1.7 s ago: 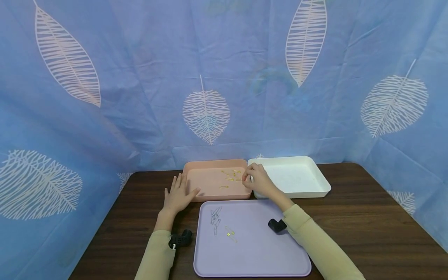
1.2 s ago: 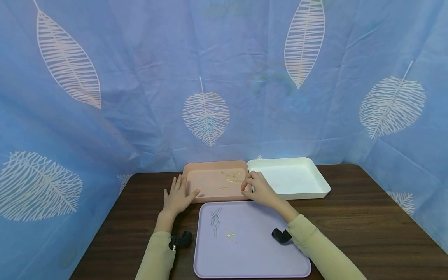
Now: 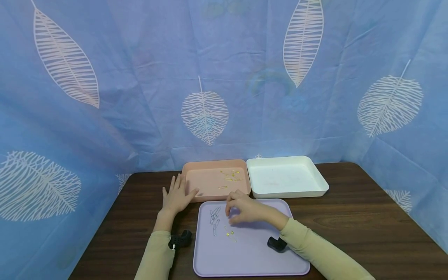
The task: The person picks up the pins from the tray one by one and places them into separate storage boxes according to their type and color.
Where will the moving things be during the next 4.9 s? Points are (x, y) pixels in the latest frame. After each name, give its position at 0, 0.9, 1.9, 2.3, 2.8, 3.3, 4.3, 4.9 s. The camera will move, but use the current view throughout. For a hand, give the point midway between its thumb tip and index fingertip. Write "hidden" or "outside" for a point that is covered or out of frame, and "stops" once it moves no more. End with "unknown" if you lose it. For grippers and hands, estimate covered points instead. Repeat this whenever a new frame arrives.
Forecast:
gold safety pin: (226, 229) (226, 229) (229, 218) (229, 221) (229, 217) (226, 208) (218, 190) (216, 185)
right hand: (234, 221) (234, 226) (239, 220) (240, 221) (237, 215) (233, 203) (226, 185) (223, 182)

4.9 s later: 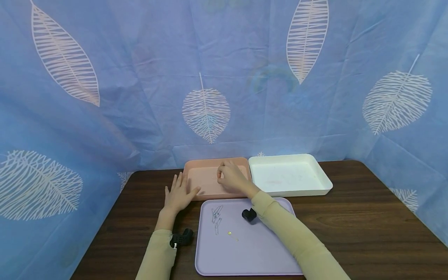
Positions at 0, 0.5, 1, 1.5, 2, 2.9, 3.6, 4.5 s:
right hand: (225, 180) (225, 176) (226, 174) (227, 175) (228, 176) (239, 181) (242, 197) (234, 229)

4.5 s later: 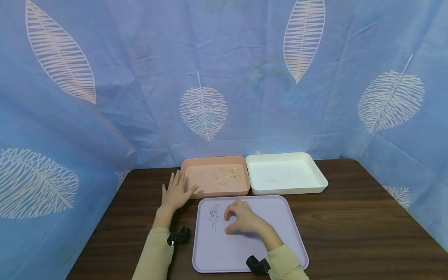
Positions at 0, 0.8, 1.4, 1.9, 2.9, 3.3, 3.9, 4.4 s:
gold safety pin: hidden (228, 229) (229, 230) (229, 228) (232, 205) (234, 195) (232, 184) (229, 180)
right hand: (231, 227) (235, 230) (237, 230) (237, 229) (238, 205) (239, 195) (238, 185) (236, 179)

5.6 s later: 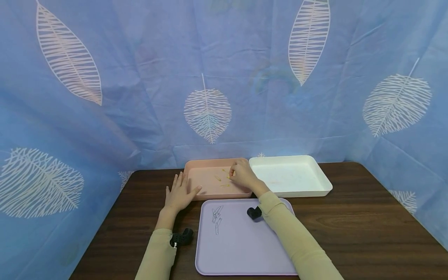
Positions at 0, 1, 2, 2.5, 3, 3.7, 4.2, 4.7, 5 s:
right hand: (236, 178) (241, 176) (269, 180) (286, 177) (304, 171) (319, 169) (322, 177) (320, 180) (320, 181)

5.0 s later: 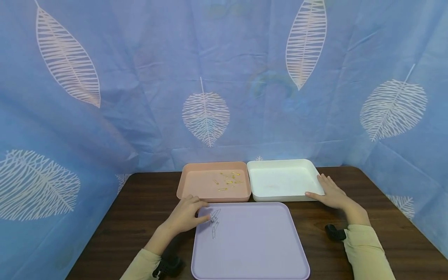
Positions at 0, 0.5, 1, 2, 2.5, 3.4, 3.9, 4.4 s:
dark metal safety pin: (213, 216) (213, 216) (213, 216) (215, 218) (213, 216) (215, 215) (227, 208) (240, 199)
left hand: (216, 213) (216, 216) (213, 220) (218, 221) (216, 220) (218, 216) (230, 207) (243, 199)

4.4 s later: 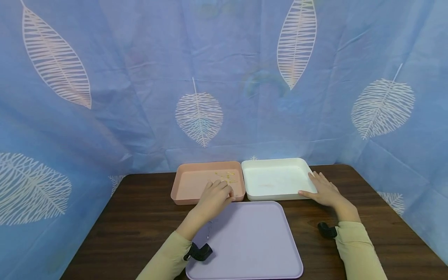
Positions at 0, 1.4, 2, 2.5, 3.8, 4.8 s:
dark metal safety pin: (234, 198) (254, 178) (260, 173) (261, 173) (256, 180) (256, 180)
left hand: (237, 199) (258, 178) (264, 173) (265, 173) (259, 179) (229, 201)

